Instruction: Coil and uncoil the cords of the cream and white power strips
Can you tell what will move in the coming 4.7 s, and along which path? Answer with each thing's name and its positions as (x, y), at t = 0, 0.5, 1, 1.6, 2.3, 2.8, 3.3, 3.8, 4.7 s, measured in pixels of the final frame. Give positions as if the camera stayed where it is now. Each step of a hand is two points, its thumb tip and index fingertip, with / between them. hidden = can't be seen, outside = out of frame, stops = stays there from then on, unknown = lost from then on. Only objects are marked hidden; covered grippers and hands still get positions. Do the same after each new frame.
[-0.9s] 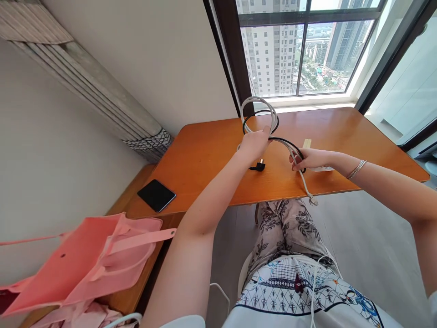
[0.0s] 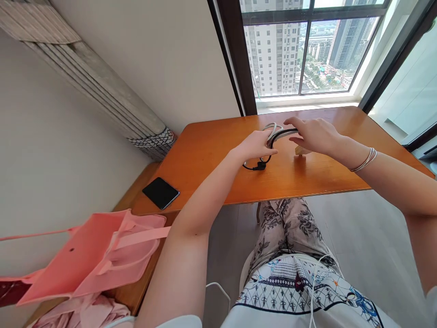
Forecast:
cream power strip with black cord: (300, 149) (299, 155) (302, 153) (304, 152) (291, 165) (286, 165) (278, 155) (284, 154) (280, 154)
white power strip with white cord: (307, 148) (305, 151) (308, 151) (323, 154) (313, 170) (303, 167) (289, 159) (309, 165) (297, 169)
left hand: (276, 152)/(274, 144) (280, 155)/(278, 152) (268, 150)/(261, 148) (284, 147)/(290, 146) (279, 135)/(273, 132) unknown
right hand: (290, 140)/(285, 125) (279, 150)/(284, 143) (277, 138)/(286, 134) (278, 127)/(287, 129) (278, 143)/(290, 152) (275, 155)/(281, 160) (275, 161)/(277, 164) (277, 169)/(278, 163) (273, 153)/(259, 138)

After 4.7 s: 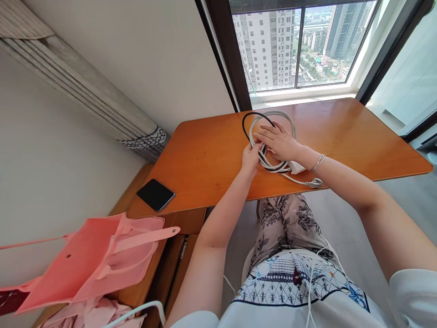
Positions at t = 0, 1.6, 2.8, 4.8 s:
cream power strip with black cord: (277, 150) (279, 145) (270, 172) (257, 160)
white power strip with white cord: (294, 165) (297, 153) (281, 176) (268, 141)
right hand: (269, 150)/(254, 135) (261, 101)/(269, 105) outside (279, 120)/(268, 130)

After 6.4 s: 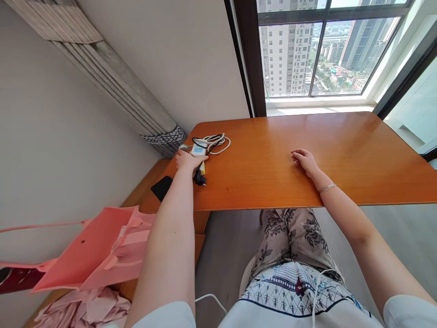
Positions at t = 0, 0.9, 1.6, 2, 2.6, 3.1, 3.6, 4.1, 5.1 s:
left hand: (206, 157)/(182, 149) (278, 164)/(277, 158) (276, 165)/(277, 159) (276, 164)/(277, 161) (275, 165)/(277, 161) (275, 164)/(277, 162) (275, 165)/(277, 162) (276, 166)/(277, 162) (207, 156)/(186, 153)
right hand: (292, 154)/(292, 153) (291, 156)/(289, 156) (289, 159)/(287, 160) (289, 160)/(286, 161) (288, 161)/(285, 162) stops

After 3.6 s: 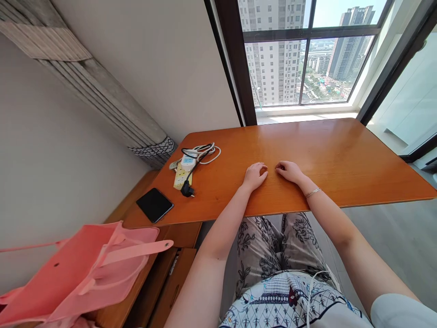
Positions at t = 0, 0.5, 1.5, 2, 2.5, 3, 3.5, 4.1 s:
cream power strip with black cord: (182, 178) (182, 178) (186, 173) (185, 169) (219, 159) (252, 160) (251, 160) (255, 156)
white power strip with white cord: (188, 161) (188, 161) (191, 159) (189, 159) (225, 143) (266, 155) (263, 154) (267, 157)
left hand: (266, 172)/(268, 169) (268, 173)/(269, 169) (198, 166)/(177, 164) (199, 172)/(186, 165) (223, 162)/(217, 153) (255, 165)/(251, 153) (255, 166)/(251, 155) (256, 166)/(258, 152)
right hand: (278, 170)/(275, 170) (278, 170)/(276, 171) (277, 170)/(275, 171) (276, 171)/(275, 172) (278, 167)/(276, 163) (289, 149)/(282, 150) (293, 146)/(291, 148) (293, 150)/(293, 147)

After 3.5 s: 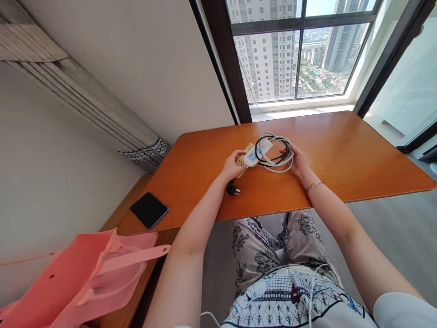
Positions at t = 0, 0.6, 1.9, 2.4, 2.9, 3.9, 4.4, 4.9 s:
cream power strip with black cord: (245, 159) (250, 156) (228, 167) (227, 167) (222, 170) (228, 171) (226, 178) (226, 178)
white power strip with white cord: (257, 153) (262, 155) (252, 152) (252, 150) (247, 153) (246, 164) (253, 164) (255, 163)
left hand: (251, 165)/(246, 154) (252, 165)/(253, 151) (243, 137)/(240, 142) (249, 138)/(246, 145) (243, 136)/(244, 144) (276, 161)/(269, 155) (264, 164)/(256, 156) (257, 163)/(248, 156)
right hand: (289, 143)/(286, 145) (289, 147)/(288, 144) (269, 165)/(265, 160) (271, 162)/(273, 161) unknown

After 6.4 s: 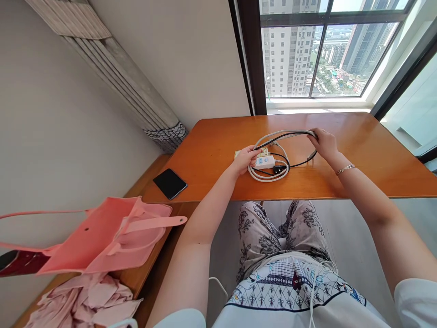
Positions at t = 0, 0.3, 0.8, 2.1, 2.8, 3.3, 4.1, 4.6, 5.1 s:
cream power strip with black cord: (253, 154) (256, 153) (255, 154) (224, 156) (227, 150) (227, 158) (237, 133) (268, 152) (270, 156)
white power strip with white cord: (264, 162) (263, 163) (259, 163) (242, 150) (238, 154) (242, 151) stops
left hand: (263, 149)/(259, 152) (256, 134)/(254, 140) (263, 141)/(259, 138) (246, 153)/(239, 146) (232, 149)/(221, 149) (234, 152)/(222, 153) (238, 120)/(236, 123) (268, 145)/(267, 135) (274, 148)/(271, 135)
right hand: (307, 135)/(307, 134) (303, 139)/(307, 143) (326, 122)/(328, 121) (360, 136)/(354, 132) (297, 189)/(293, 172) (283, 165)/(286, 159) (306, 126)/(304, 127) (303, 123)/(294, 125) (286, 141)/(288, 134)

